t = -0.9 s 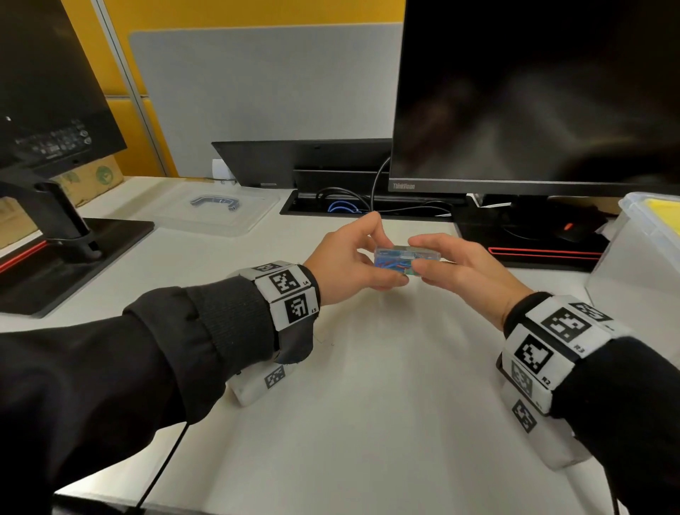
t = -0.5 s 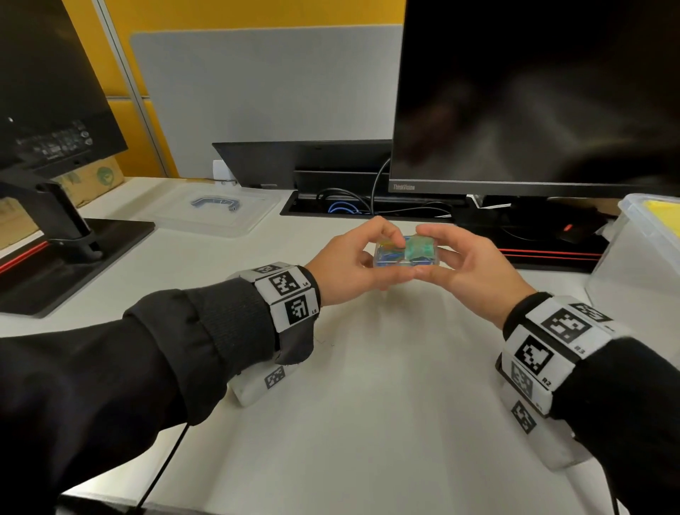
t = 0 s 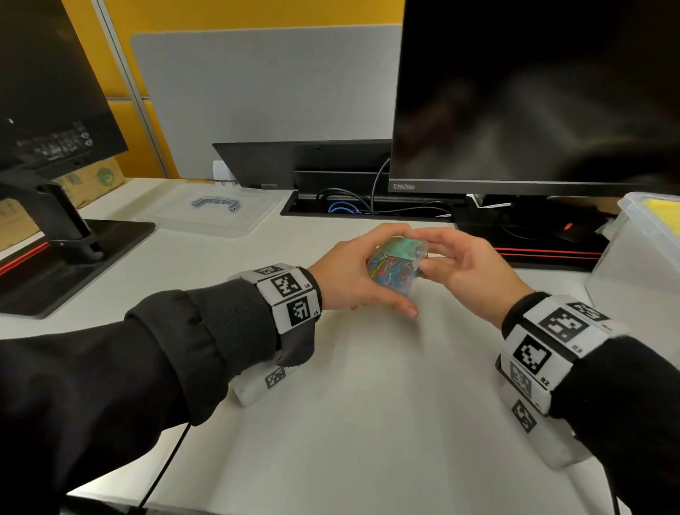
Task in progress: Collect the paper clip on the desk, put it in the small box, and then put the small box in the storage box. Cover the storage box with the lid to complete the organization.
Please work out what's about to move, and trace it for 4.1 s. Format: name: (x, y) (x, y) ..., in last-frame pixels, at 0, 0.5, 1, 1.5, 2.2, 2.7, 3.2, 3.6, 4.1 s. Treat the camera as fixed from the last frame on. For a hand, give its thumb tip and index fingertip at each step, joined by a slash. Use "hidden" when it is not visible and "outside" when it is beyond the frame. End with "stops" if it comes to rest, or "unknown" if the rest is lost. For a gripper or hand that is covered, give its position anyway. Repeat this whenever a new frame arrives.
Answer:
left hand: (419, 305)/(422, 230) (409, 311)/(408, 230) (411, 292)/(418, 241) unknown
right hand: (417, 260)/(406, 231) (385, 268)/(380, 260) (400, 286)/(397, 256) unknown

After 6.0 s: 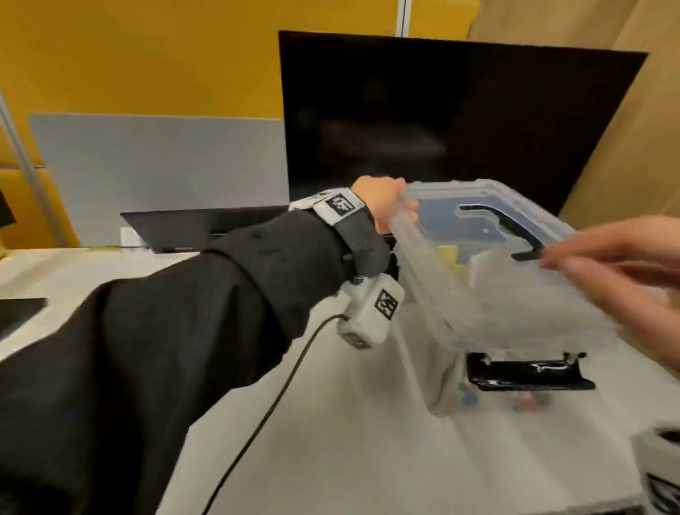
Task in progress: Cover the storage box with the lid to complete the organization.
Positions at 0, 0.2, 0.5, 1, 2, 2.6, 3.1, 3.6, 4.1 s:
clear lid with black handle: hidden (493, 271) (503, 288) (447, 293) (330, 276) (321, 281) (309, 282) (307, 277) (303, 281)
large clear storage box: (499, 334) (499, 334) (499, 334) (428, 346) (334, 333) (328, 335) (322, 332) (321, 329) (320, 327)

